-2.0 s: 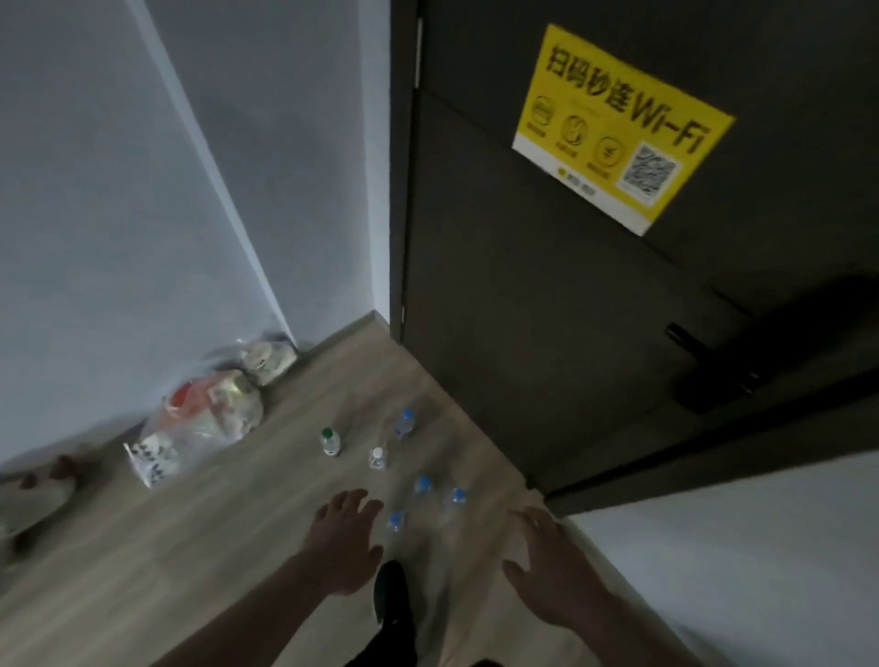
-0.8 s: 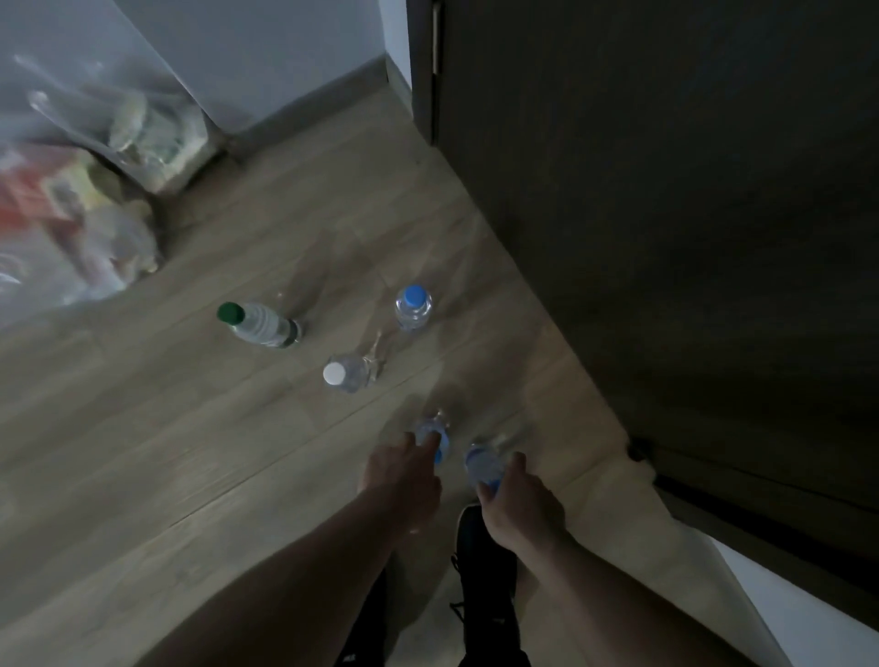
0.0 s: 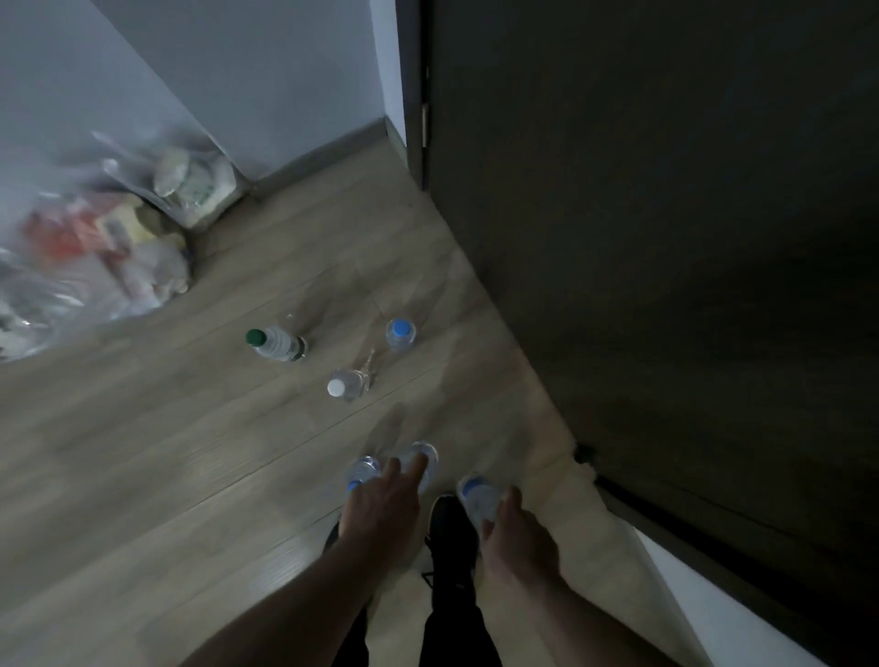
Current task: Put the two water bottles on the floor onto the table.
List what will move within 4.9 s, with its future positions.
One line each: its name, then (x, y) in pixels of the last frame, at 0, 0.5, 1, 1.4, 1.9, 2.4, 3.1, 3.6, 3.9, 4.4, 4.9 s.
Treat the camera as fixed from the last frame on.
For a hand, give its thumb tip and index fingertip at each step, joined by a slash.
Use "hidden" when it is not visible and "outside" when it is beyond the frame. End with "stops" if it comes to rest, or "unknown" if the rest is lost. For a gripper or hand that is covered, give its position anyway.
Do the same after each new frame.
blue-capped water bottle: (419, 462) outside hidden hidden hidden hidden hidden hidden hidden hidden hidden
blue-capped water bottle: (479, 499) outside hidden hidden hidden hidden hidden hidden hidden hidden hidden
right hand: (482, 511)/(504, 486) outside unknown

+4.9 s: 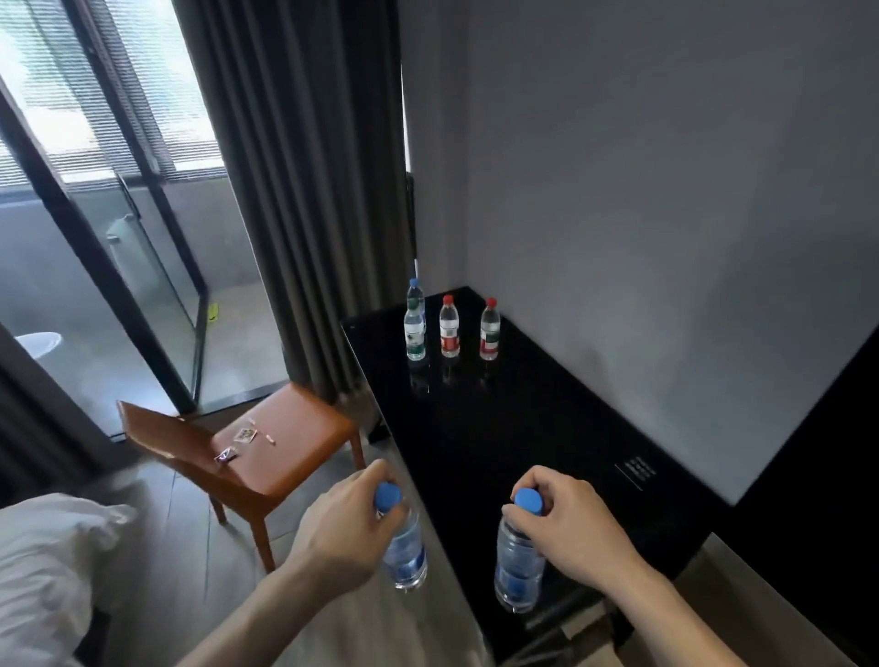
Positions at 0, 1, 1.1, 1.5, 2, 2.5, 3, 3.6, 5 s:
blue-capped water bottle: (401, 539) (426, 326) (426, 322) (426, 319) (425, 317) (432, 369) hidden hidden hidden
blue-capped water bottle: (521, 554) (478, 391) (477, 387) (474, 388) (476, 388) (476, 388) hidden hidden hidden
left hand: (409, 503)/(394, 499) (438, 340)/(435, 336) (439, 336)/(437, 332) (440, 332)/(438, 329) (436, 324)/(439, 316) (533, 512)/(565, 494) outside unknown
right hand: (505, 514)/(521, 516) (470, 349)/(475, 346) (467, 346)/(471, 343) (464, 349)/(470, 343) (471, 350)/(494, 340) (585, 662)/(654, 665) unknown

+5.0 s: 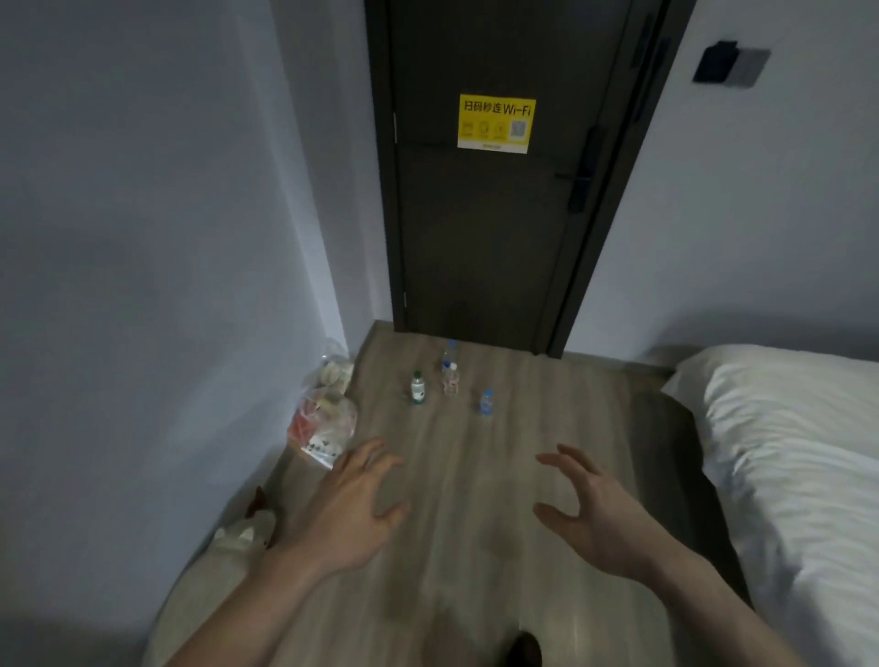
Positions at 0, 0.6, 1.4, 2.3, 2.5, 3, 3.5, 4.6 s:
green-capped water bottle: (418, 388) (418, 388) (418, 388) (418, 385) (418, 381) (422, 323) (420, 336) outside
white-capped water bottle: (450, 380) (450, 380) (450, 380) (448, 376) (453, 370) (443, 304) (417, 318) outside
left hand: (405, 512)/(402, 465) (459, 329)/(449, 308) (426, 288)/(419, 287) (421, 371)/(413, 368) (420, 364)/(411, 364) (423, 297)/(415, 299) (423, 301)/(417, 304) outside
right hand: (534, 514)/(537, 460) (535, 317)/(530, 298) (472, 275)/(469, 271) (446, 362)/(452, 358) (449, 353)/(454, 350) (442, 285)/(444, 284) (416, 292)/(409, 291) outside

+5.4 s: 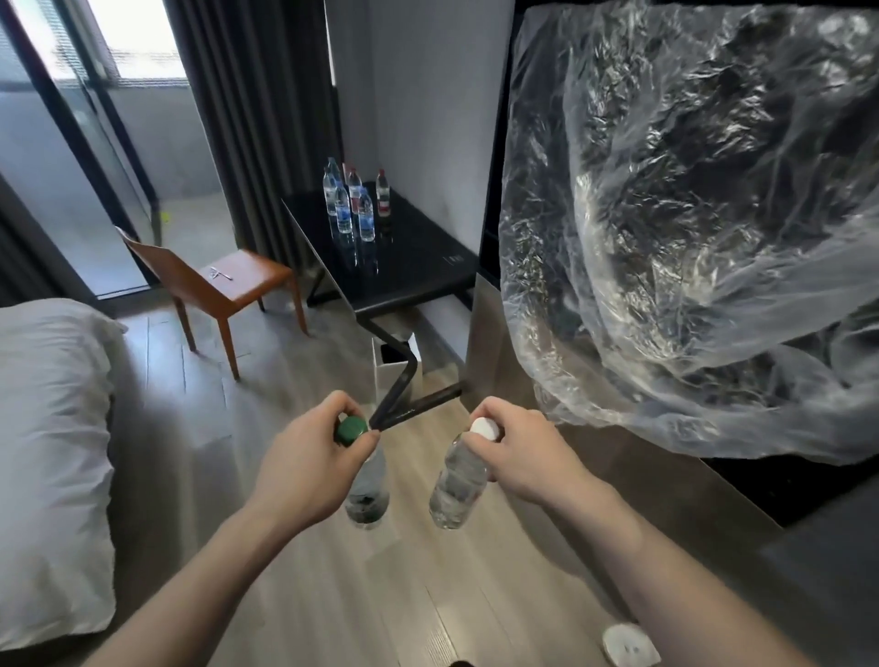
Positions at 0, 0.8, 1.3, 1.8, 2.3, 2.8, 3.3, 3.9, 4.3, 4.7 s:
green-capped water bottle: (364, 476) (307, 238) (264, 202) (295, 185) (318, 177) (325, 179) (321, 174) (299, 161) hidden hidden
white-capped water bottle: (463, 476) (373, 276) (332, 243) (347, 228) (361, 222) (361, 229) (361, 232) (361, 232) hidden hidden
left hand: (380, 426)/(360, 427) (311, 230)/(303, 227) (279, 204)/(269, 199) (308, 187)/(304, 185) (329, 182)/(328, 182) (336, 192)/(337, 192) (331, 185)/(336, 186) (327, 202)/(340, 198) (350, 254)/(367, 253) (417, 333)/(442, 339)
right hand: (464, 434)/(476, 435) (359, 237)/(364, 239) (318, 206)/(321, 208) (333, 193)/(336, 194) (350, 190)/(350, 191) (354, 197)/(352, 195) (344, 190)/(363, 192) (328, 230)/(350, 231) (337, 296)/(363, 304) (383, 388)/(414, 407)

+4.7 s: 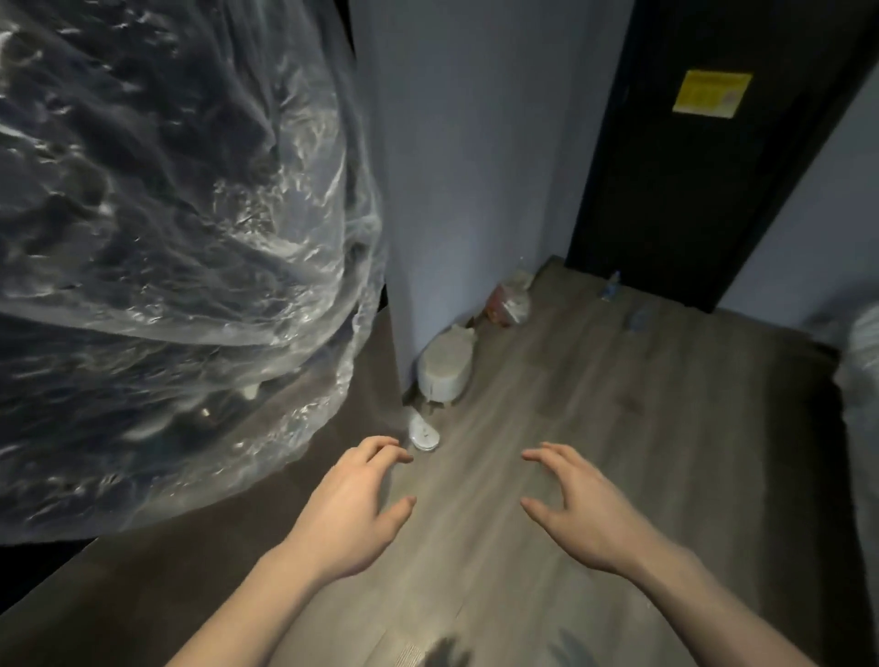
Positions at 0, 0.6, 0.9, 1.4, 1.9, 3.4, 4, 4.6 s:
blue-capped water bottle: (610, 286) (610, 286) (610, 286) (610, 286) (610, 286) (610, 286) (613, 287) (620, 271)
blue-capped water bottle: (636, 319) (636, 319) (636, 319) (636, 319) (636, 319) (636, 319) (635, 318) (642, 279)
left hand: (412, 499)/(411, 460) (609, 311)/(602, 294) (638, 269)/(626, 262) (628, 221)/(621, 213) (650, 188)/(646, 183) (627, 230)/(627, 228) (621, 273)/(618, 271) (630, 251)/(621, 251)
right hand: (521, 499)/(521, 452) (681, 324)/(678, 305) (703, 279)/(697, 265) (696, 218)/(692, 210) (700, 195)/(699, 190) (657, 240)/(660, 242) (639, 301)/(645, 304) (650, 263)/(651, 265)

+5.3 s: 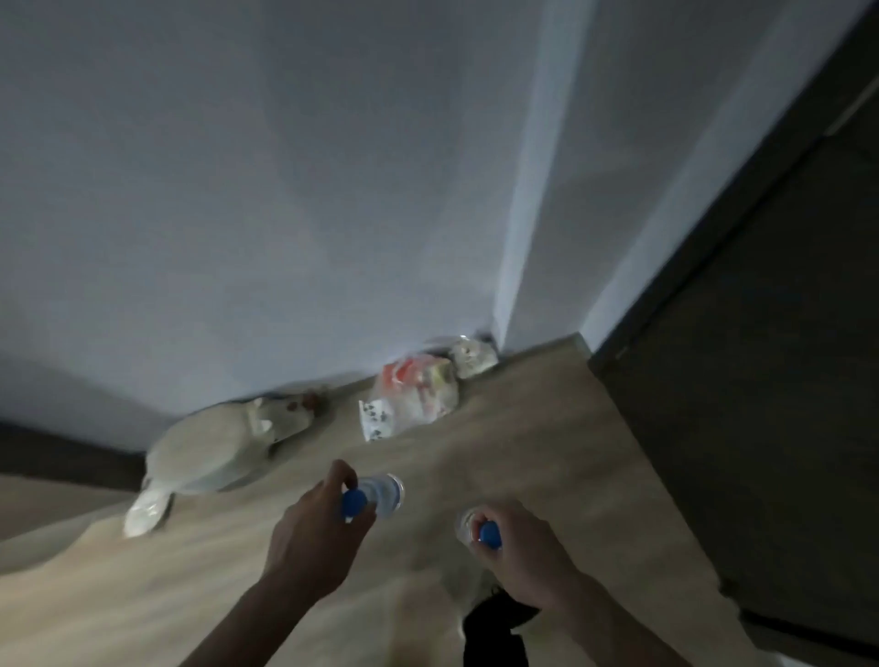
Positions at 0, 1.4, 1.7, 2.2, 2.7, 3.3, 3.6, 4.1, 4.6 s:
blue-capped water bottle: (375, 496) outside hidden hidden hidden hidden hidden hidden hidden
blue-capped water bottle: (478, 529) outside outside outside outside hidden hidden hidden outside
right hand: (467, 543)/(470, 546) outside unknown

